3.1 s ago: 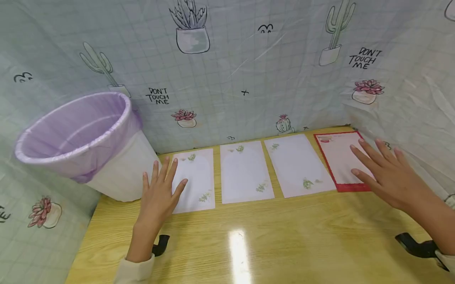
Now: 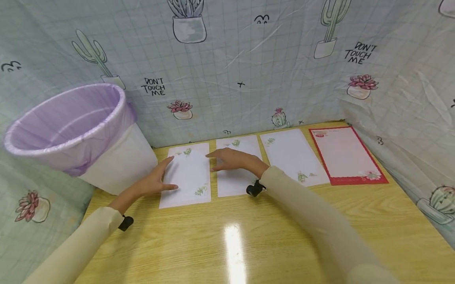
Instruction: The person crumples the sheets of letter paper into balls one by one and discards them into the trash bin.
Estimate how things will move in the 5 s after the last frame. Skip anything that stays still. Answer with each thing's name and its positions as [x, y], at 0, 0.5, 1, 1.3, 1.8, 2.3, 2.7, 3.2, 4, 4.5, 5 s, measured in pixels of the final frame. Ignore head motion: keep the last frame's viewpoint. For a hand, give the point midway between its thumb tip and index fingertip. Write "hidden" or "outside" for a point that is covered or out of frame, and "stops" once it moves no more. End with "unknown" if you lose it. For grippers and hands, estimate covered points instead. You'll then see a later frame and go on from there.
white letter paper with green plant print: [187, 174] [187, 174] [188, 173] [188, 174] [190, 174] [191, 176] [188, 174] [186, 171] [194, 166] [201, 165] [205, 157]
left hand: [174, 172] [175, 178] [175, 178] [176, 180] [180, 177] [180, 176] [177, 171] [175, 167] [179, 157] [186, 152] [194, 143]
right hand: [207, 164] [202, 165] [204, 169] [203, 168] [200, 164] [196, 157] [194, 154] [194, 152] [198, 147] [206, 144] [213, 137]

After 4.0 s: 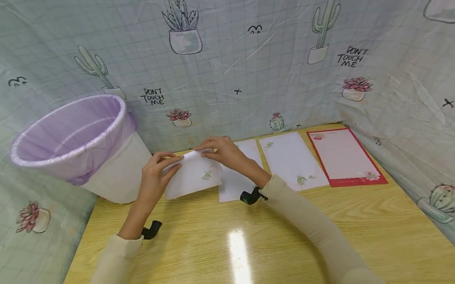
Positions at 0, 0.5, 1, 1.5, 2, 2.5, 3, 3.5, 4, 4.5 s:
white letter paper with green plant print: [193, 172] [200, 170] [204, 163] [209, 156] [215, 150] [211, 152] [216, 152] [216, 149] [215, 152] [221, 154]
left hand: [179, 163] [185, 158] [193, 149] [202, 144] [204, 146] [204, 143] [202, 141] [199, 139] [200, 139] [207, 142]
right hand: [197, 153] [204, 150] [211, 143] [215, 138] [216, 138] [209, 146] [216, 139] [216, 138] [214, 139] [219, 138]

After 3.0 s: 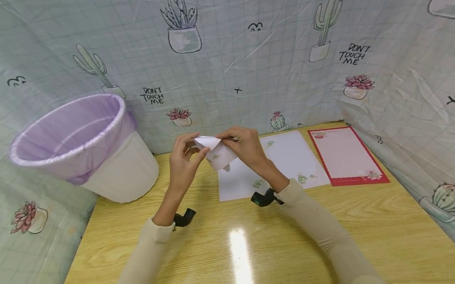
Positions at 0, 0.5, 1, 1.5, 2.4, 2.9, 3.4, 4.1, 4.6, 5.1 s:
white letter paper with green plant print: [216, 151] [216, 148] [215, 152] [221, 154] [230, 148] [227, 137] [220, 142] [215, 146] stops
left hand: [202, 141] [199, 139] [200, 138] [207, 142] [226, 149] [224, 142] [213, 142] [211, 141] [214, 143] [209, 139]
right hand: [216, 139] [216, 137] [214, 138] [219, 138] [226, 130] [227, 126] [220, 136] [214, 138] [216, 140] [213, 147]

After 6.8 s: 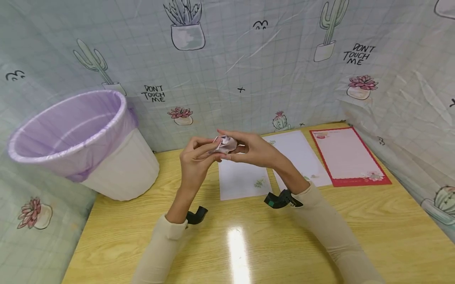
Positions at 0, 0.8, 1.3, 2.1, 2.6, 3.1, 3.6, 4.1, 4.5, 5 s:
white letter paper with green plant print: [225, 144] [228, 145] [221, 150] [225, 150] [236, 146] [241, 146] [247, 144] [238, 142] [233, 140] [237, 145]
left hand: [219, 149] [221, 153] [221, 152] [218, 141] [227, 148] [236, 150] [248, 148] [233, 138] [228, 136] [232, 143]
right hand: [221, 144] [222, 145] [216, 150] [222, 153] [230, 149] [241, 148] [246, 147] [233, 135] [229, 139] [236, 142]

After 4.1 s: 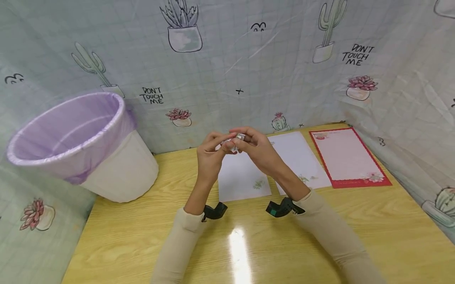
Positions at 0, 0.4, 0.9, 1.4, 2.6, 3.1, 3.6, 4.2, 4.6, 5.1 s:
white letter paper with green plant print: [235, 144] [230, 141] [234, 146] [244, 155] [241, 143] [238, 143] [240, 146] [240, 156] [232, 143] [235, 144]
left hand: [230, 140] [225, 137] [229, 144] [241, 158] [238, 146] [232, 143] [238, 146] [235, 159] [226, 150] [232, 150]
right hand: [231, 136] [226, 140] [233, 143] [243, 151] [251, 144] [244, 148] [249, 149] [248, 157] [233, 144] [235, 143]

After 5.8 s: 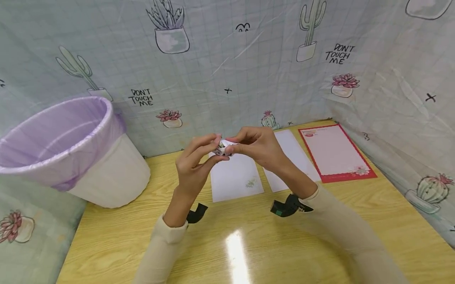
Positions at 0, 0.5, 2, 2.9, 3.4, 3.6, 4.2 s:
white letter paper with green plant print: [224, 148] [225, 151] [229, 155] [228, 146] [225, 146] [224, 144] [224, 140]
left hand: [223, 152] [221, 157] [235, 159] [229, 149] [226, 147] [225, 144] [219, 140]
right hand: [228, 150] [226, 150] [225, 156] [225, 145] [228, 142] stops

